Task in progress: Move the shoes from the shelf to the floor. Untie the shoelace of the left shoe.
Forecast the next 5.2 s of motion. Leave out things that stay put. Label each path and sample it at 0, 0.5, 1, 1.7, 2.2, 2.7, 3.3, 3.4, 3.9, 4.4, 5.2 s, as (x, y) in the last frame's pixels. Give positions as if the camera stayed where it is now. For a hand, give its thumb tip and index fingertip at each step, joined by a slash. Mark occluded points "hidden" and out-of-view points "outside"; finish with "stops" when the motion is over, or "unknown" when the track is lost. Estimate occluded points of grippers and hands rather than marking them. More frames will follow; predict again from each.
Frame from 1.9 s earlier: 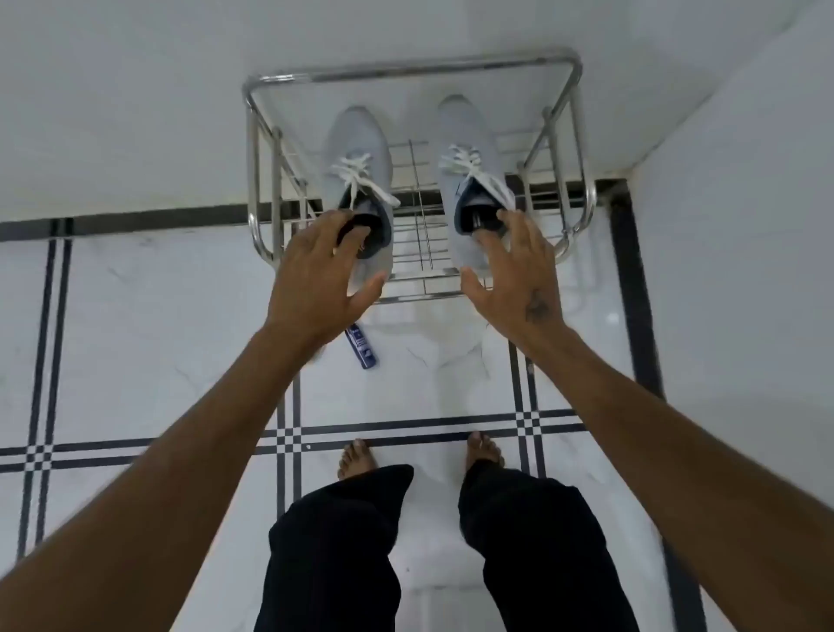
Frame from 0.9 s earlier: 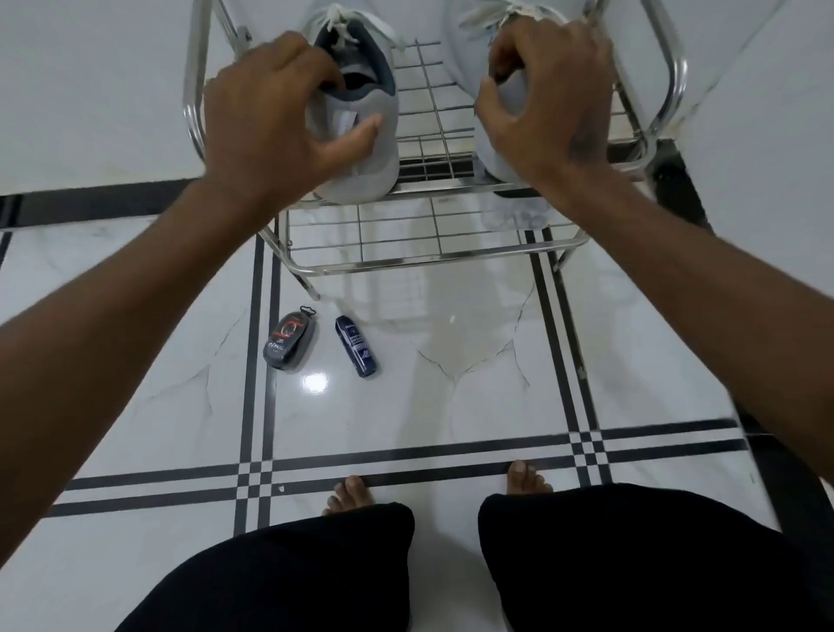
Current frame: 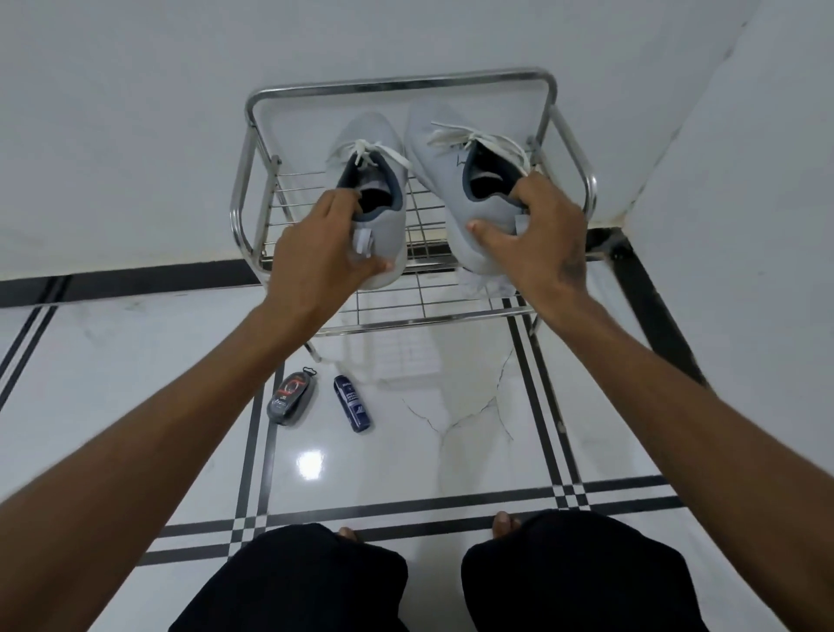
grey sneaker: (369, 185) (367, 313) (403, 422) (405, 416) (399, 423) (392, 425) (390, 427) stops
grey sneaker: (469, 182) (513, 348) (496, 427) (467, 409) (471, 411) (463, 409) stops
white shoelace: (364, 151) (363, 281) (404, 396) (403, 409) (397, 416) (390, 419) (375, 420) (369, 415) (385, 427) (391, 423) (393, 409)
left hand: (389, 266)/(356, 213) (372, 425)/(321, 387) (377, 493)/(357, 485) (386, 499)/(391, 482) (384, 512)/(386, 490) (390, 462)/(372, 450) (336, 420)/(337, 426) (290, 424)/(297, 430) (393, 431)/(389, 421) (378, 427)/(375, 429) (386, 437)/(385, 426)
right hand: (471, 223)/(505, 214) (536, 429)/(573, 423) (508, 480)/(529, 458) (470, 477)/(488, 475) (477, 470)/(486, 470) (461, 431)/(459, 417) (390, 432)/(391, 423) (395, 429)/(392, 422) (391, 427)/(388, 425) (465, 358)/(470, 362) (390, 448)/(389, 424)

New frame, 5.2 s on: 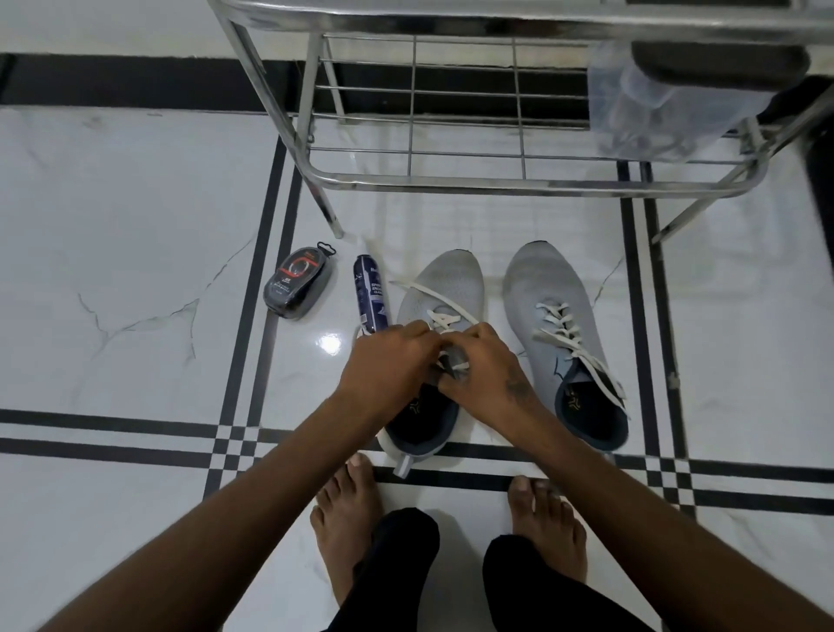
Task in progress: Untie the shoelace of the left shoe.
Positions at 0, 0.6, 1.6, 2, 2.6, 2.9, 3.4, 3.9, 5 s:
grey sneaker: (438, 354) (439, 358) (444, 355) (447, 359) (445, 362) (435, 361) (436, 362) (442, 372) (451, 379)
white shoelace: (444, 322) (436, 346) (439, 339) (433, 349) (447, 341) (434, 337) (440, 343) (448, 347) (456, 344)
left hand: (428, 358)/(429, 344) (396, 327)/(414, 350) (408, 347)/(411, 320) (324, 317)/(327, 329) (422, 377)/(431, 339) (423, 384)/(422, 326) (424, 390)/(403, 319) (427, 389)/(408, 339) (452, 354)/(442, 348)
right hand: (431, 374)/(433, 341) (446, 377)/(441, 341) (446, 379)/(446, 350) (452, 381)/(451, 349) (468, 343)/(479, 354) (434, 358)/(436, 338) (464, 333)/(464, 297) (514, 315)/(511, 304) (458, 417)/(448, 341)

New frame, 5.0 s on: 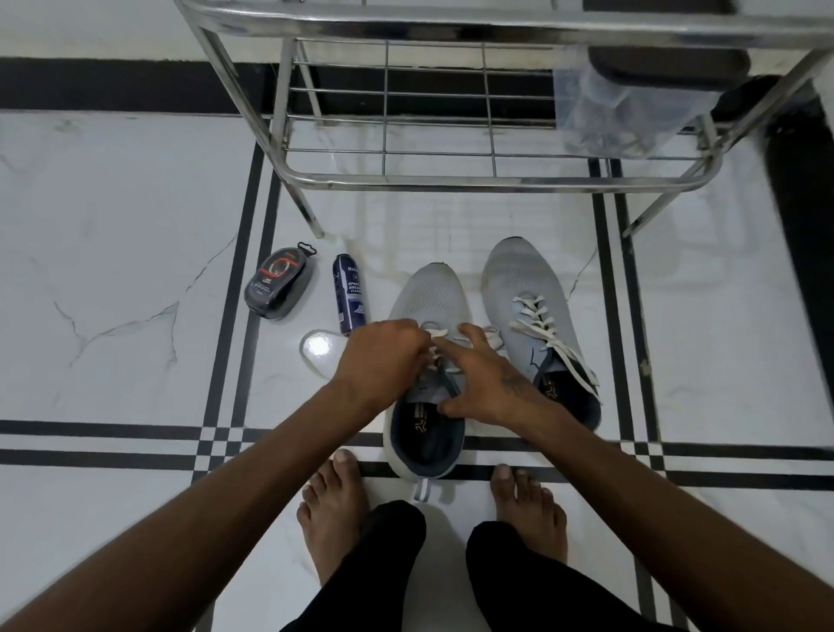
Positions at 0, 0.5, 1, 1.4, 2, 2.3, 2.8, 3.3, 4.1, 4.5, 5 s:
white shoelace: (435, 339) (439, 339) (424, 354) (431, 353) (422, 341) (432, 344) (425, 343) (419, 352) (441, 347) (421, 356) (415, 353)
left hand: (432, 348)/(423, 343) (442, 361)/(441, 344) (336, 335)/(342, 324) (417, 343)/(410, 347) (425, 400)/(425, 351) (404, 397)/(401, 344) (404, 400)/(383, 340) (404, 406)/(385, 347) (435, 356)/(426, 353) (397, 334)/(393, 329) (356, 328)/(361, 335)
right hand: (440, 410)/(429, 336) (443, 411)/(432, 338) (449, 414)/(441, 337) (446, 420)/(433, 343) (427, 375)/(430, 360) (467, 327)/(468, 333) (438, 340)/(445, 348) (424, 365)/(428, 361) (423, 414)/(425, 352) (425, 418)/(422, 344) (433, 415)/(431, 341)

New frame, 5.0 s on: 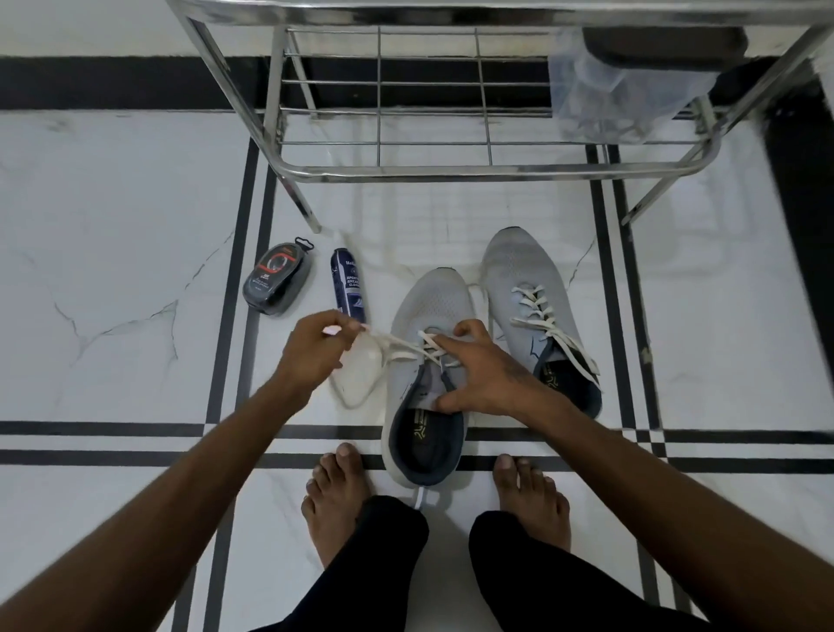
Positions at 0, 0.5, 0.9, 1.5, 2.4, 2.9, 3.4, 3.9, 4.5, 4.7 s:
grey sneaker: (429, 377) (429, 376) (431, 378) (430, 377) (412, 382) (420, 380) (425, 377) (428, 365) (429, 370) (425, 373)
white shoelace: (414, 345) (415, 348) (433, 343) (432, 348) (405, 355) (415, 351) (413, 344) (421, 331) (429, 337) (408, 334)
left hand: (355, 321)/(360, 328) (367, 331)/(375, 328) (440, 356)/(439, 348) (427, 353)/(428, 336) (384, 357)/(382, 354) (387, 345)/(388, 340) (432, 404)/(414, 351) (411, 380)/(413, 339) (404, 378)/(405, 335) (406, 375)/(408, 334)
right hand: (434, 407)/(430, 333) (435, 406)/(432, 338) (431, 405)/(428, 345) (431, 406)/(431, 335) (408, 417)/(415, 338) (424, 410)/(432, 343) (425, 367)/(424, 350) (454, 319)/(449, 312) (502, 293)/(499, 271) (415, 357)/(419, 341)

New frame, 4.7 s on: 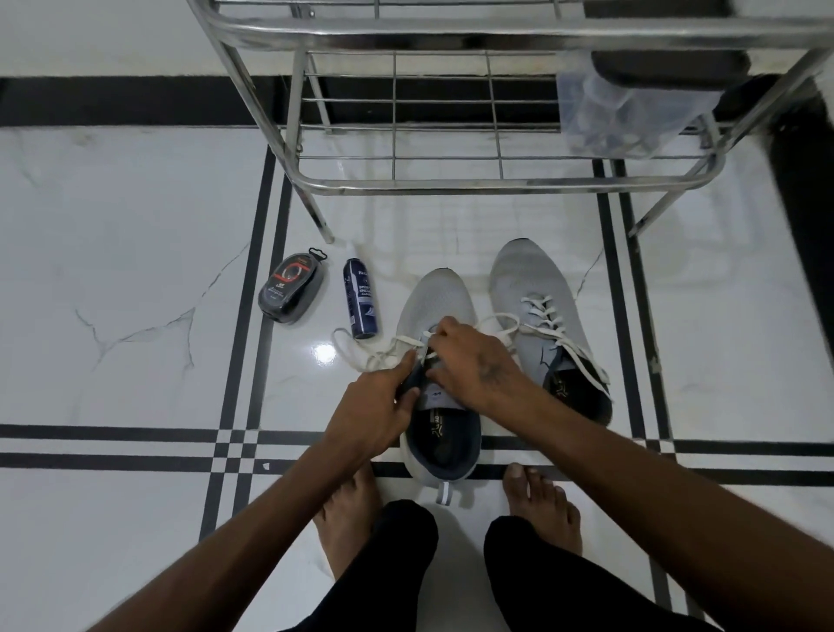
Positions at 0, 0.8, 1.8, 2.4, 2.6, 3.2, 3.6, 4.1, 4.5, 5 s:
grey sneaker: (437, 381) (440, 377) (441, 378) (440, 386) (441, 385) (447, 386) (449, 387) (449, 388) stops
white shoelace: (420, 343) (439, 341) (429, 341) (443, 345) (428, 349) (425, 351) (450, 346) (455, 352) (413, 351) (436, 358)
left hand: (418, 383)/(419, 342) (412, 385)/(411, 346) (399, 328)/(401, 338) (427, 330)/(422, 330) (381, 330)/(383, 336) (345, 314)/(346, 315) (437, 343)/(434, 338) (455, 352)/(447, 344) (363, 329)/(358, 333) (410, 348)/(419, 339)
right hand: (427, 365)/(430, 350) (469, 321)/(477, 336) (439, 383)/(446, 329) (440, 391)/(449, 323) (442, 393)/(451, 325) (447, 397)/(461, 327) (450, 399)/(460, 326) (447, 402)/(457, 325) (444, 406)/(457, 329) (442, 411)/(452, 332)

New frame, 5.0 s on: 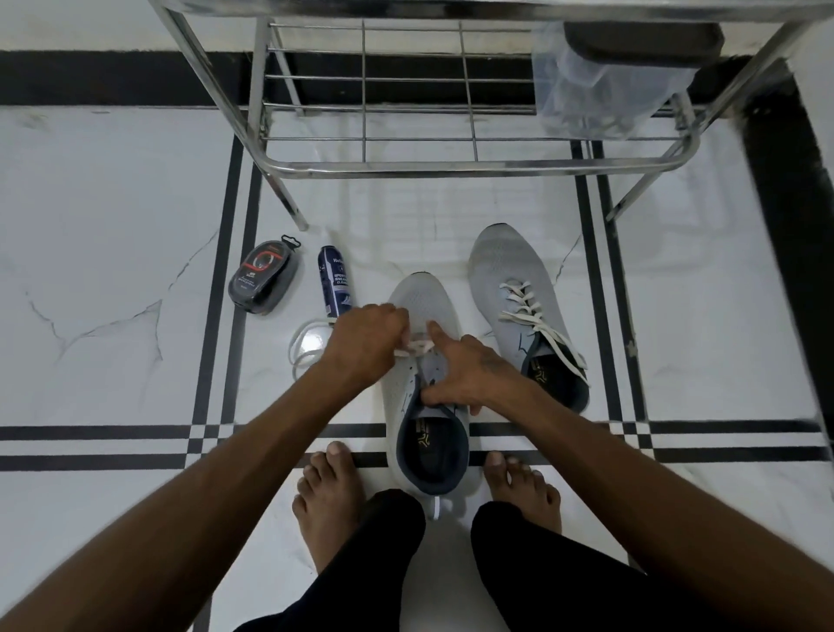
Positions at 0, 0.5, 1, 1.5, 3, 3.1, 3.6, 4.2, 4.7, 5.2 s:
white shoelace: (414, 347) (415, 343) (410, 339) (416, 335) (410, 342) (407, 344) (435, 328) (419, 334) (403, 338) (367, 350)
left hand: (387, 337)/(397, 327) (440, 391)/(403, 354) (398, 381)/(386, 350) (406, 382)/(393, 344) (411, 376)/(399, 332) (409, 377)/(398, 334) (403, 377)/(394, 335) (397, 339)/(404, 315) (369, 344)/(372, 343) (308, 367)/(306, 359)
right hand: (421, 400)/(430, 320) (426, 354)/(420, 333) (463, 301)/(466, 312) (457, 292)/(460, 303) (422, 347)/(422, 331) (412, 350)/(416, 336) (507, 284)/(516, 275) (417, 363)/(430, 309) (416, 368)/(430, 312) (424, 361)/(447, 311)

